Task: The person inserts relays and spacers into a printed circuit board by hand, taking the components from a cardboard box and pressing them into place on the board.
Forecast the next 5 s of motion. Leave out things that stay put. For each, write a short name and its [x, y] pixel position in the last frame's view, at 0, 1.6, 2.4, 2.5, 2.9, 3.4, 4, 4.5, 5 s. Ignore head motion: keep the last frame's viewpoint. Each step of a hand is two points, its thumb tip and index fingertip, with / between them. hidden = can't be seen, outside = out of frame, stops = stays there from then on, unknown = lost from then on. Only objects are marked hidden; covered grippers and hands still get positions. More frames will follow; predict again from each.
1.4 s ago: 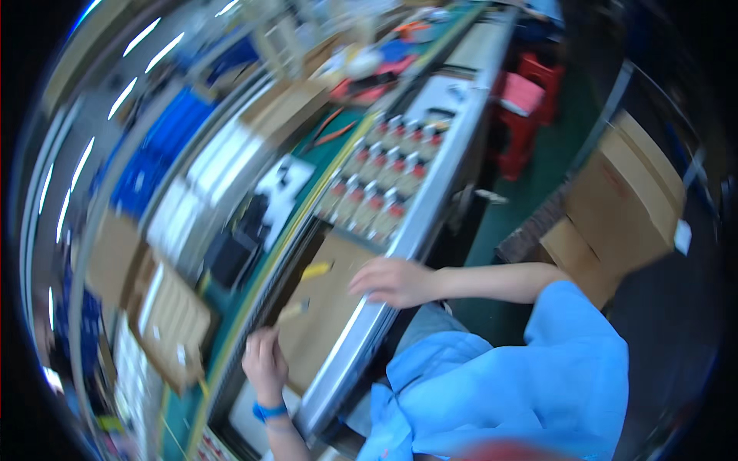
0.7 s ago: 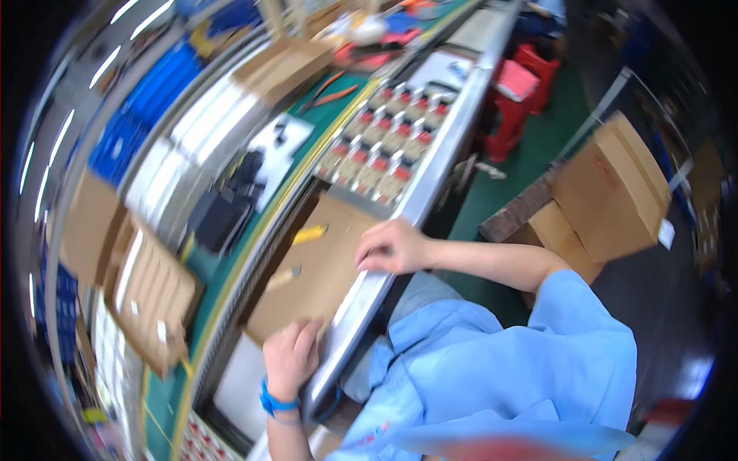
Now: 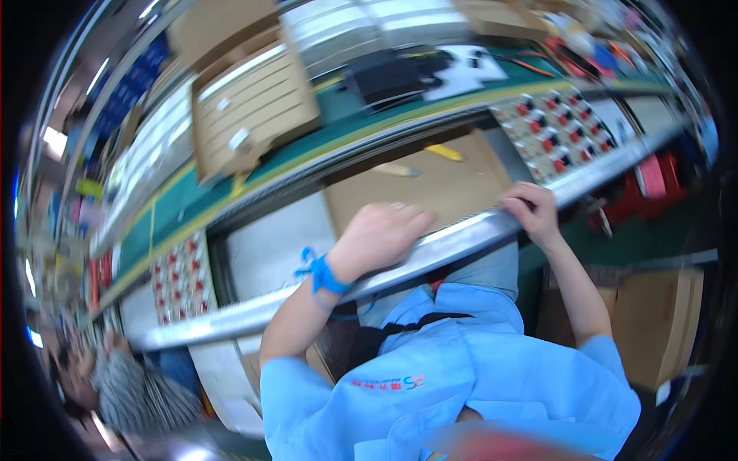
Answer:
circuit board panel with red capacitors: [182, 280] [182, 280] [182, 280] [182, 280] [182, 280] [203, 266] [311, 217] [381, 203] [381, 203]
circuit board panel filled with black relays: [556, 130] [556, 130] [556, 130] [556, 130] [556, 130] [556, 130] [556, 130] [579, 120] [586, 120]
left hand: [423, 229]/[433, 219] [370, 396]/[363, 394] [214, 343]/[213, 352] [171, 320]/[170, 324] [150, 324]/[147, 327] [154, 314]/[154, 314] [236, 269]/[224, 252] [295, 222]/[280, 198] [239, 138]/[225, 140]
right hand: [507, 201]/[505, 202] [463, 314]/[455, 310] [424, 264]/[382, 280] [409, 242]/[376, 243] [456, 220]/[419, 211] [510, 198]/[506, 187] [527, 163]/[524, 159] [554, 147]/[555, 143] [492, 104]/[489, 98]

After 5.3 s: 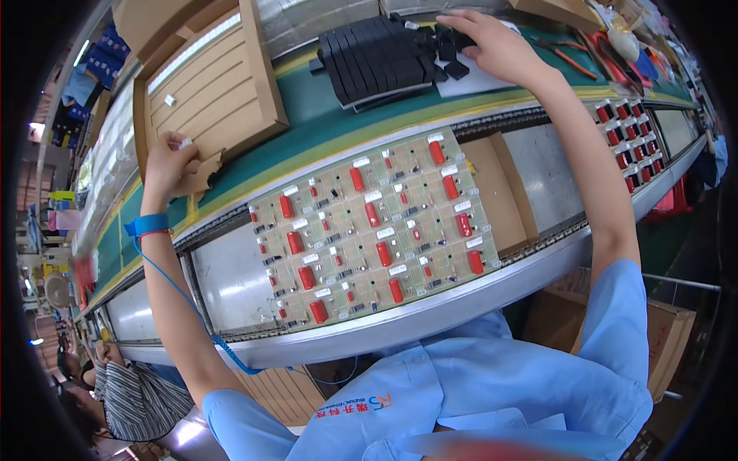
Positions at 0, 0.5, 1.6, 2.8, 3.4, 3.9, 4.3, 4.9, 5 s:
black relay: hidden hidden hidden [472, 108] [455, 144] stops
left hand: [189, 149]/[182, 143] [161, 140]/[185, 137] [436, 124]/[427, 114] [446, 132]/[438, 117] [391, 132]/[393, 139] [392, 146]/[392, 142] [402, 152]/[400, 148] stops
right hand: [460, 38]/[445, 17] [472, 27]/[466, 14] [515, 45]/[508, 63] [489, 102]/[476, 94] [473, 149]/[455, 131] stops

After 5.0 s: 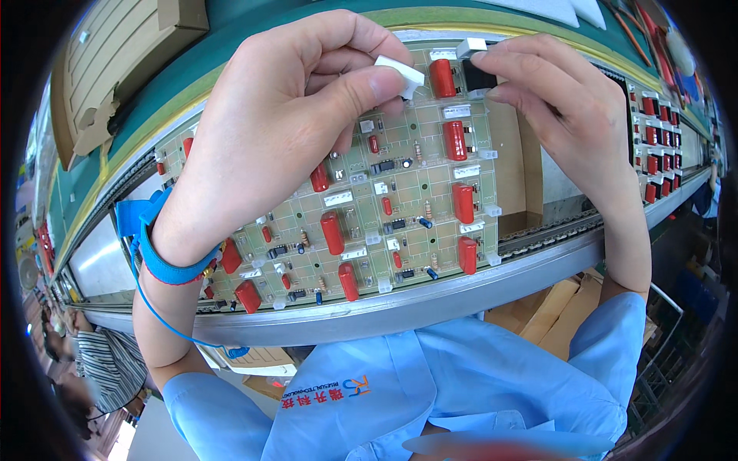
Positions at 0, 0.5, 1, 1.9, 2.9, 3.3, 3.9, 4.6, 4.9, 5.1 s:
white plastic spacer: [399, 75] [471, 93] [481, 95] [485, 97] [480, 93] [477, 92] [485, 97] [498, 103] [486, 100] [483, 96]
black relay: hidden [562, 76] hidden hidden [575, 73] [597, 81] hidden hidden hidden [524, 118]
left hand: [402, 80]/[401, 64] [458, 106]/[473, 71] [467, 94]/[496, 59] [459, 100]/[491, 64] [473, 108]/[491, 96] [455, 93]/[490, 61] [467, 95]/[500, 60] [481, 104]/[513, 77] [466, 95]/[492, 68] [461, 89]/[484, 62]
right hand: [507, 91]/[485, 61] [558, 53]/[525, 46] [600, 80]/[556, 46] [590, 55]/[545, 44] [595, 62]/[554, 62] [633, 99]/[598, 95] [591, 53]/[554, 77] [575, 58]/[542, 93] [547, 79]/[523, 108] [498, 132]/[499, 153]

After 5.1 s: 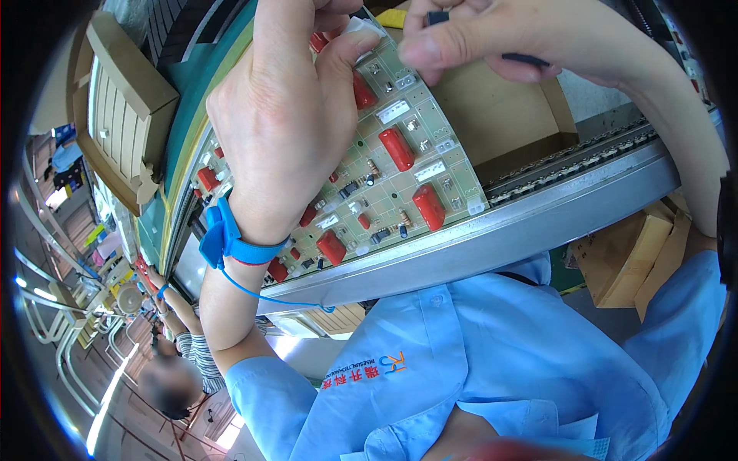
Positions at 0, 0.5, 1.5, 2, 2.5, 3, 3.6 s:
black relay: [438, 20] [440, 49] [443, 48] [477, 8] [487, 19] [492, 2] [484, 1]
left hand: [352, 34]/[333, 2] [353, 32]/[331, 4] [366, 32]/outside [116, 93]/[101, 100] [116, 39]/[106, 30] [119, 33]/[113, 27] [90, 51]/[85, 44]
right hand: [384, 59]/[448, 73] [397, 100]/[446, 98] [408, 102]/[447, 95] [469, 34]/[464, 22] [496, 71]/[470, 32] [510, 45]/[480, 9] [498, 35]/[473, 6]

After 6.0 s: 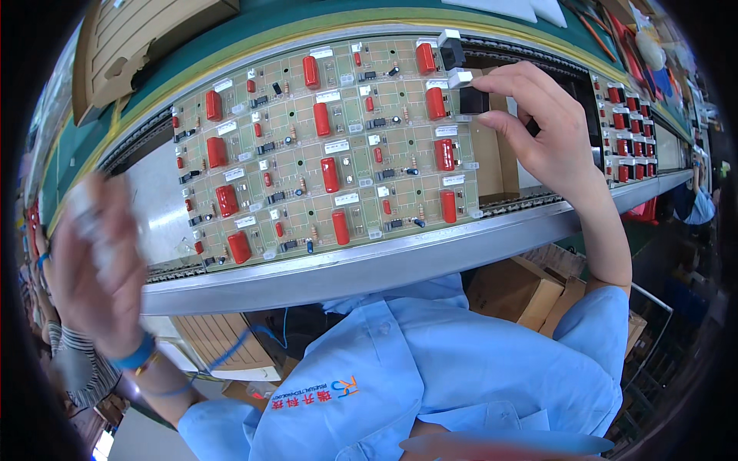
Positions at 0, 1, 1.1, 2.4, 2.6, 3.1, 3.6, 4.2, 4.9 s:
white plastic spacer: hidden [399, 101] [405, 99] [468, 123] stops
white plastic spacer: hidden hidden hidden hidden [419, 66] [386, 67] [349, 79] [381, 102] [436, 141]
handful of white plastic spacers: [88, 219] [334, 104] [343, 101] [438, 119] [411, 119] [335, 125] [276, 152] [303, 114] [366, 147]
black relay: hidden hidden hidden [510, 87] [501, 99] [496, 135] [496, 152] [479, 145] [473, 143]
left hand: [65, 225]/[99, 164] [392, 106]/[386, 99] [403, 104]/[393, 97] [445, 128]/[458, 106] [461, 73]/[441, 70] [389, 55]/[409, 53] [320, 78]/[346, 64] [371, 105]/[377, 84] [435, 156]/[418, 130]
right hand: [489, 117]/[485, 83] [501, 97]/[490, 67] [503, 94]/[491, 70] [530, 76]/[496, 72] [517, 98]/[490, 85] [513, 149]/[502, 110] [512, 166]/[514, 137] [500, 166]/[493, 150] outside

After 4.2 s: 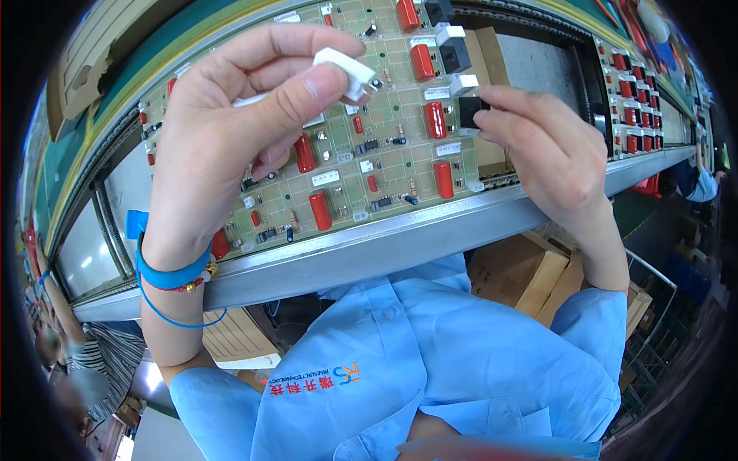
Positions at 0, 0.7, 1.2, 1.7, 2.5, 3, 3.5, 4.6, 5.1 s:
white plastic spacer: [345, 71] [421, 112] [453, 140] [478, 136] [472, 143] stops
white plastic spacer: hidden hidden hidden hidden [282, 42] [247, 64] [224, 85] [201, 85] [297, 11]
handful of white plastic spacers: [250, 101] [331, 128] [397, 158] [354, 131] [264, 83] [225, 138] [197, 154] [152, 115] [244, 16]
black relay: hidden hidden hidden hidden [532, 117] [498, 178] [482, 170] [473, 169] [473, 169]
left hand: [329, 76]/[340, 50] [419, 130]/[396, 99] [443, 150]/[443, 130] [466, 143]/[473, 129] [249, 10]/outside [208, 44]/[295, 27] [193, 75]/[256, 49] [182, 88]/[211, 66] [283, 15]/[280, 4]
right hand: [499, 136]/[491, 117] outside outside outside [555, 136]/[537, 92] [517, 194]/[523, 176] [502, 187]/[499, 170] [509, 47]/[501, 13] outside

